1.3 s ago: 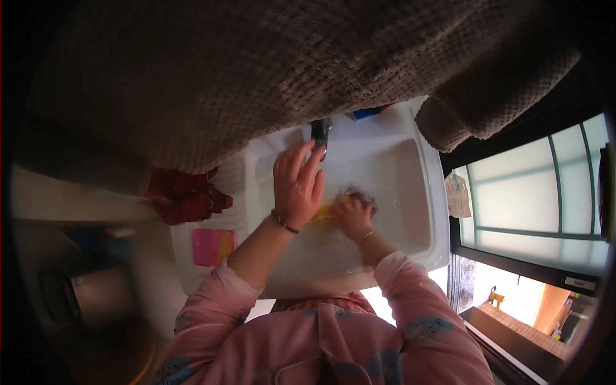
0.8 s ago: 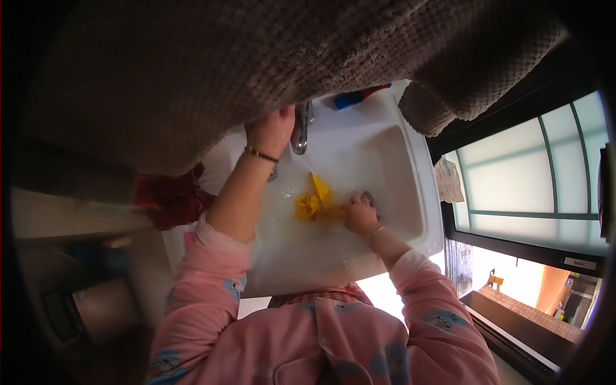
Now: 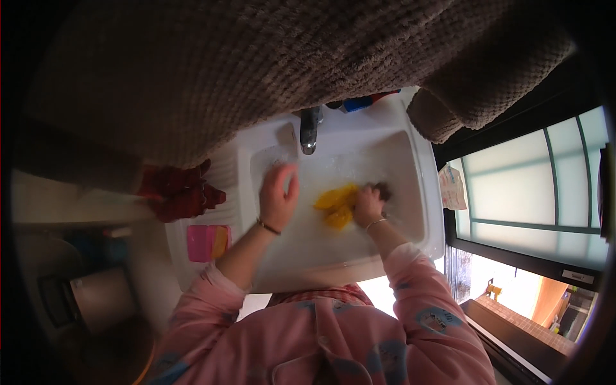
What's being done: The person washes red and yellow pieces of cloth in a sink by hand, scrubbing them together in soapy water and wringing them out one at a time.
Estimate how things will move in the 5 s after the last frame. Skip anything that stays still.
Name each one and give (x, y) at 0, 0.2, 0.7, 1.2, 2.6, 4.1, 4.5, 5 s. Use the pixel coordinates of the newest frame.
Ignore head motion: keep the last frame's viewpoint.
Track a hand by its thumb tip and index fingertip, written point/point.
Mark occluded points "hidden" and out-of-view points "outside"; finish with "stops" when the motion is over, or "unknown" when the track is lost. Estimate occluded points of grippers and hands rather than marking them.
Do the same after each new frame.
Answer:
yellow and brown cloth bundle: (345, 203) (330, 207) (335, 219) (330, 213) (351, 229) (362, 217) (380, 281) (335, 221)
left hand: (300, 181)/(296, 171) (316, 214)/(320, 223) (316, 205)/(340, 211) (316, 202)/(350, 200) (330, 243)/(366, 234) (362, 239)/(362, 237) (380, 289)/(385, 290) (370, 245)/(359, 248)
right hand: (357, 202)/(359, 195) (333, 218)/(330, 210) (349, 214)/(340, 202) (367, 193)/(329, 184) (365, 213)/(362, 205) (403, 195)/(362, 187) (388, 312)/(371, 281) (330, 223)/(333, 218)

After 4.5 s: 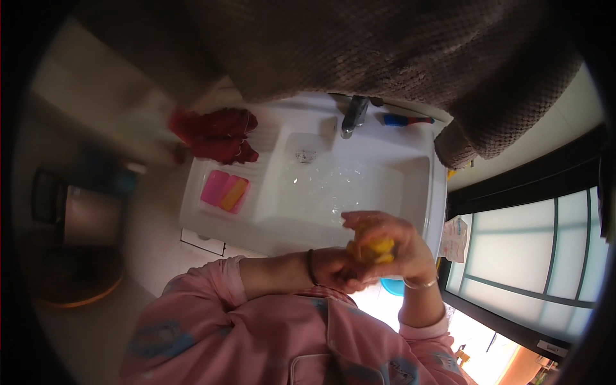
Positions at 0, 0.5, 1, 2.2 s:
yellow and brown cloth bundle: (373, 251) (349, 203) (348, 221) (321, 266)
dark red cloth: (221, 136) (221, 136) (221, 136) (239, 129)
left hand: (369, 266)/(373, 273) (371, 235)/(361, 236) (323, 218)/(323, 187) (227, 143)/(236, 120)
right hand: (373, 276)/(368, 237) (345, 201)/(348, 199) (345, 194)/(349, 194) (338, 243)/(337, 245)

